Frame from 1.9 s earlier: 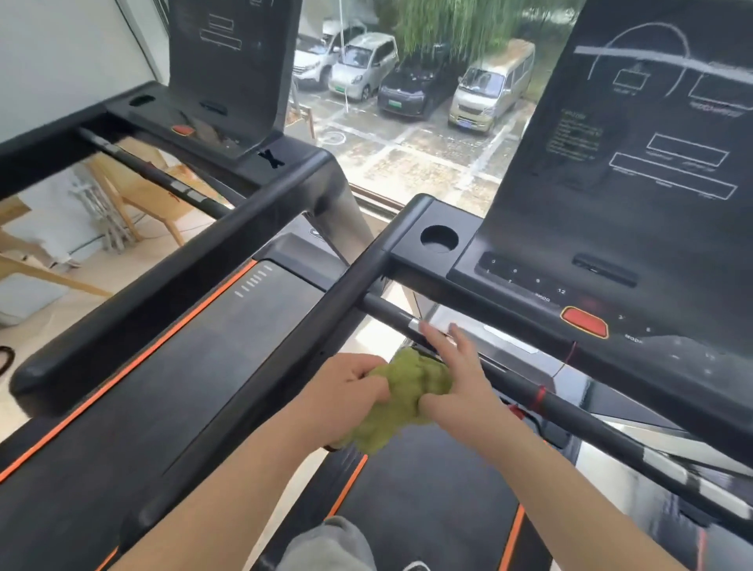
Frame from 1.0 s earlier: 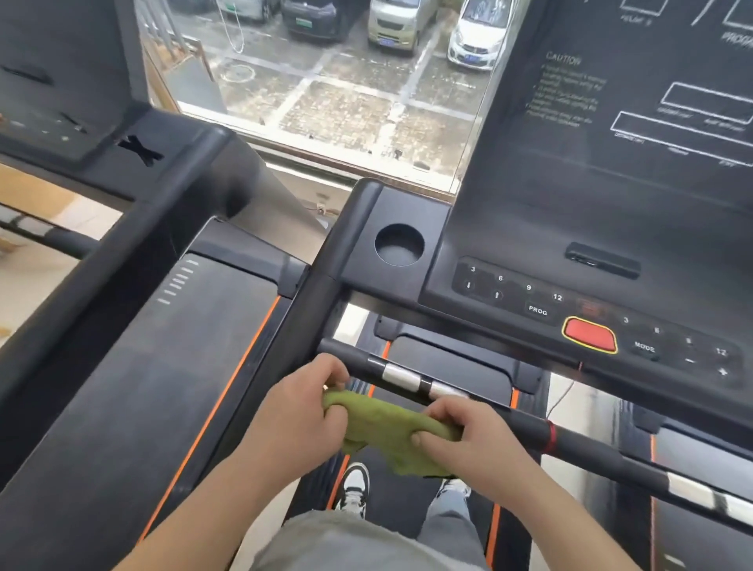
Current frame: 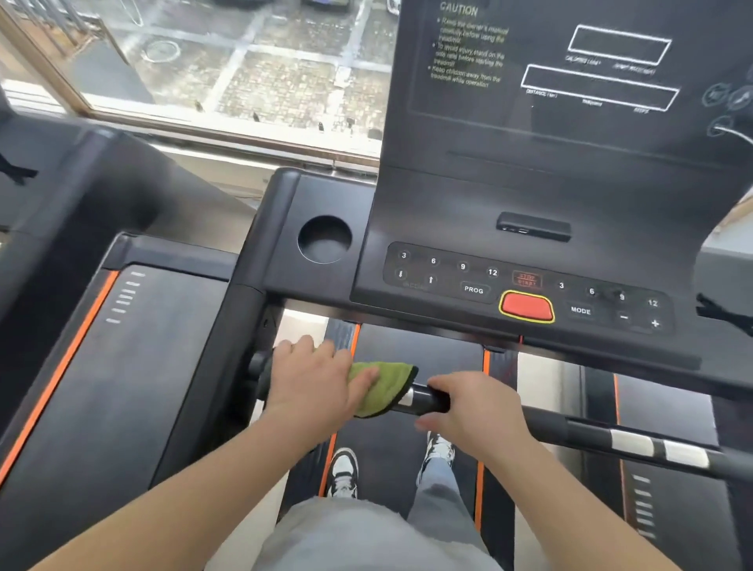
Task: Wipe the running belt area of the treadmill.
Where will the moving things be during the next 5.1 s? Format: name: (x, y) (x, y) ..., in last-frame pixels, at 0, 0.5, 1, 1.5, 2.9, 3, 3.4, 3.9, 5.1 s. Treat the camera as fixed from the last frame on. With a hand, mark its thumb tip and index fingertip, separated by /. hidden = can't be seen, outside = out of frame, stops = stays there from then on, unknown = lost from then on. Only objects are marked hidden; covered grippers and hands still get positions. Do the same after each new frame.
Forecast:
green towel with black trim: (374, 386) (340, 392) (358, 405) (398, 400) (324, 372) (298, 383) (331, 397) (344, 359) (325, 416)
left hand: (373, 368)/(338, 377) (345, 368)/(314, 375) (350, 363)/(329, 377) (395, 375)/(368, 379) (325, 363)/(328, 355) (371, 376)/(369, 372) (331, 347)/(316, 359) (359, 396)/(334, 370) (353, 339)/(314, 351)
right hand: (414, 413)/(436, 402) (418, 417)/(431, 403) (420, 417)/(426, 398) (419, 415)/(426, 395) (422, 416)/(428, 404) (422, 414)/(425, 401) (417, 420)/(426, 405) (427, 411)/(431, 387) (436, 423)/(439, 395)

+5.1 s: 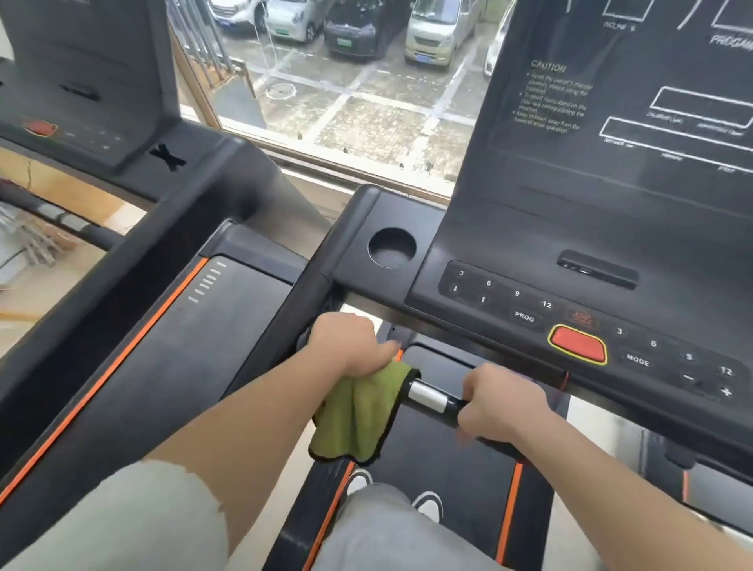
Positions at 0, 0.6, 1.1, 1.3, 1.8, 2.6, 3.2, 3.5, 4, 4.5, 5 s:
green towel with black trim: (359, 406) (373, 403) (405, 376) (415, 408) (455, 412) (478, 406) (366, 403) (441, 423) (552, 511) (570, 457) (565, 459)
left hand: (399, 340)/(361, 345) (415, 352)/(378, 368) (411, 420)/(391, 380) (459, 379)/(411, 387) (466, 398)/(426, 393) (526, 421)/(504, 437) (383, 405)/(379, 393) (463, 437)/(443, 413) (537, 479)/(547, 467) (585, 476)/(561, 450) (560, 509)/(551, 452)
right hand: (463, 436)/(471, 411) (474, 425)/(466, 417) (495, 446)/(524, 405) (533, 462)/(549, 446) (541, 463)/(557, 456) (536, 468)/(548, 456) (533, 465)/(554, 450) (531, 465)/(554, 456) (637, 510)/(641, 490) (639, 502)/(654, 505) (639, 507)/(655, 510)

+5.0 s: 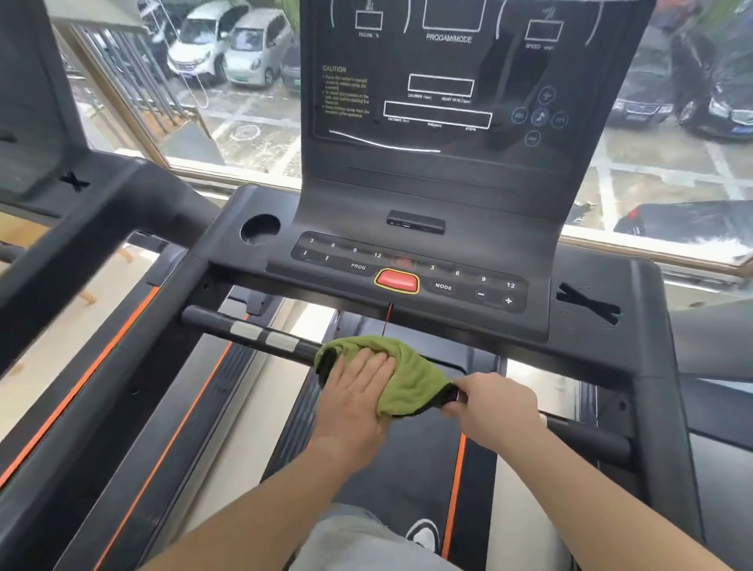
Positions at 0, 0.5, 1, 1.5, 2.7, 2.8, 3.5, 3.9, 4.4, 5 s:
green towel with black trim: (394, 374) (417, 383) (397, 442) (394, 388) (483, 461) (470, 471) (442, 437) (454, 383) (462, 395) (558, 424)
left hand: (385, 412)/(388, 373) (453, 449)/(446, 398) (365, 351)/(383, 365) (464, 402)/(454, 370) (449, 413)/(459, 409) (425, 401)/(436, 396) (415, 361)/(425, 361) (468, 436)/(454, 386) (476, 434)/(449, 399) (562, 478)/(568, 418)
right hand: (442, 398)/(459, 401) (473, 427)/(495, 414) (472, 426)/(494, 414) (472, 411)/(489, 412) (477, 426)/(483, 385) (501, 435)/(503, 395) (530, 443)/(529, 411) (535, 438)/(538, 421) (615, 462)/(683, 425) (631, 470)/(681, 478)

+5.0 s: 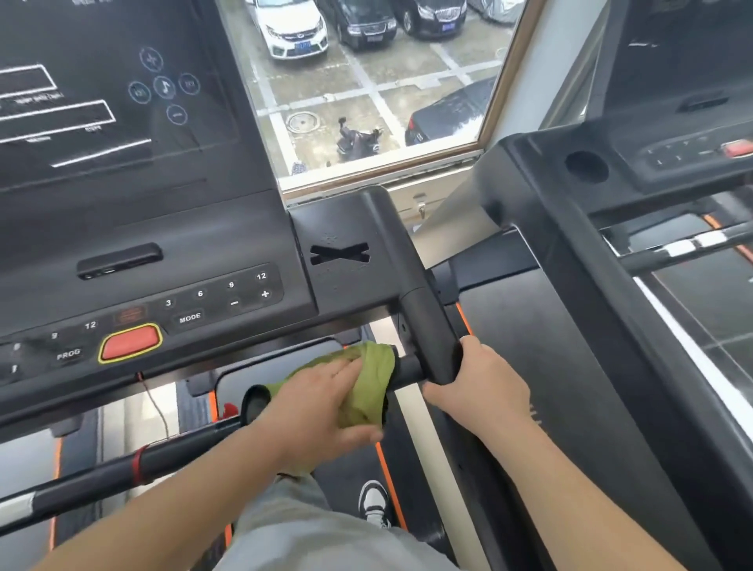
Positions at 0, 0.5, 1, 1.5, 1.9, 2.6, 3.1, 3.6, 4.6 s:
green towel with black trim: (359, 383) (396, 386) (320, 407) (348, 384) (401, 401) (384, 383) (376, 399) (381, 364) (219, 481)
left hand: (377, 432)/(369, 368) (395, 404)/(383, 357) (303, 448)/(302, 397) (327, 427)/(358, 391) (399, 385)/(403, 343) (353, 421)/(393, 356) (397, 358)/(391, 369) (383, 385)/(399, 337) (178, 471)/(195, 453)
right hand: (422, 384)/(456, 363) (430, 382)/(459, 361) (429, 379)/(459, 361) (426, 378)/(458, 360) (431, 375)/(456, 360) (428, 373)/(458, 358) (429, 376)/(458, 360) (434, 378)/(455, 362) (349, 392)/(355, 391)

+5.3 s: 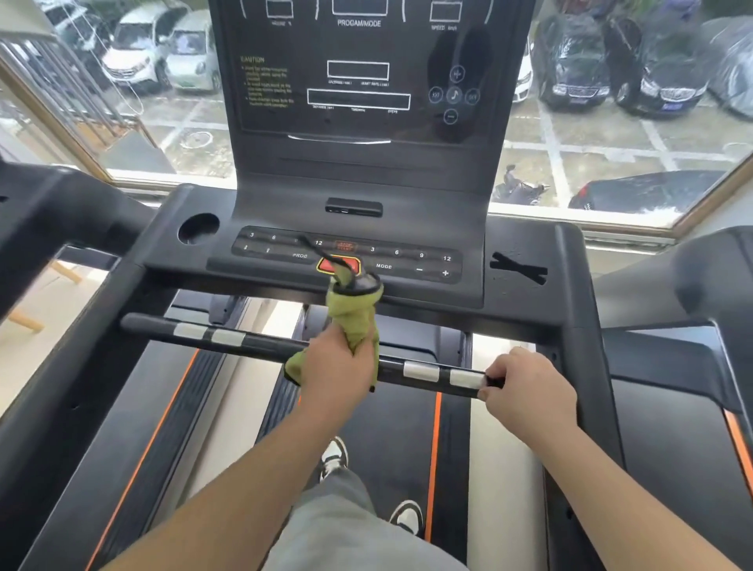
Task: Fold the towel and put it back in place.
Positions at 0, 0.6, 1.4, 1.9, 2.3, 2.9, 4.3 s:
green towel with black trim: (349, 324) (382, 426) (405, 444) (445, 417) (534, 439) (554, 359) (546, 255)
left hand: (366, 331)/(361, 346) (342, 384)/(356, 403) (368, 396)/(377, 411) (434, 405)/(442, 401) (529, 426)/(542, 425) (560, 382)/(540, 384) (537, 298)/(565, 259)
right hand: (482, 380)/(486, 379) (482, 383)/(486, 376) (480, 383)/(483, 376) (581, 394)/(597, 369) (588, 411)/(613, 405) (586, 408)/(612, 406) (569, 279)/(570, 286)

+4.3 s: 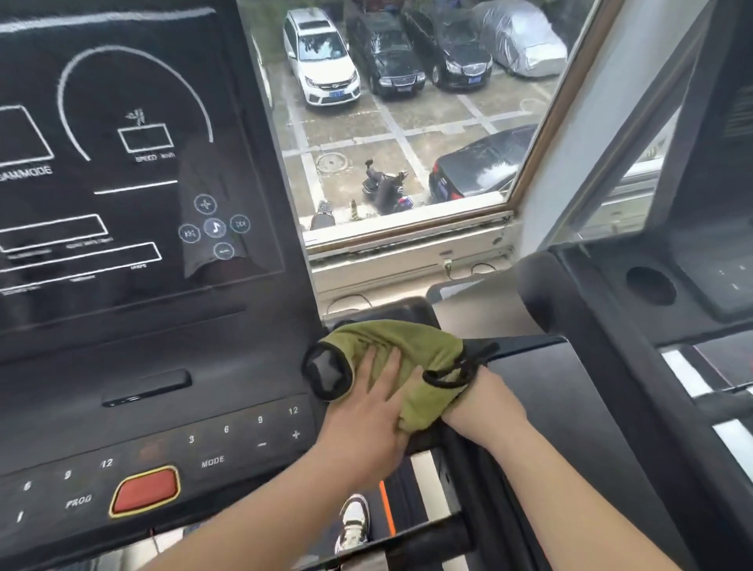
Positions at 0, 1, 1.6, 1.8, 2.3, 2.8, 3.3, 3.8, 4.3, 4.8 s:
green towel with black trim: (400, 363) (404, 376) (409, 323) (413, 381) (403, 321) (419, 311) (389, 282) (399, 342) (439, 467) (373, 548)
left hand: (408, 419)/(420, 362) (398, 407)/(402, 349) (390, 354)/(393, 321) (396, 449)/(401, 409) (383, 368)/(383, 353) (399, 327)/(395, 304) (387, 295)/(386, 306) (383, 407)/(380, 392) (441, 521)/(423, 511) (356, 505)/(374, 502)
right hand: (430, 392)/(436, 383) (453, 408)/(453, 395) (438, 392)/(453, 383) (452, 408)/(454, 396) (437, 392)/(453, 380) (447, 392)/(452, 384) (442, 394)/(456, 377) (436, 390)/(459, 370) (475, 471)/(484, 439) (457, 482)/(466, 452)

